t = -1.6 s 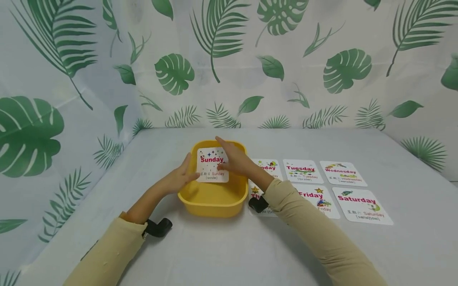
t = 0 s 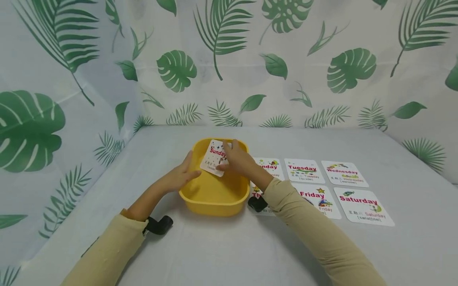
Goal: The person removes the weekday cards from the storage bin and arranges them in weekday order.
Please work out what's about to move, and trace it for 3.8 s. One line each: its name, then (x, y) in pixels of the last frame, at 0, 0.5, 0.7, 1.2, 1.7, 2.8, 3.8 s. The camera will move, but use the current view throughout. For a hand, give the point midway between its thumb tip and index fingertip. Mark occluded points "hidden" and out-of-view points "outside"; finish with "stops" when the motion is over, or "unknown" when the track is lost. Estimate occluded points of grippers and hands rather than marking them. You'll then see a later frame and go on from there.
white Sunday card: (215, 158) (214, 159) (214, 156) (216, 154) (230, 162) (324, 224) hidden
right hand: (228, 155) (227, 159) (226, 157) (228, 152) (245, 163) (324, 214) unknown

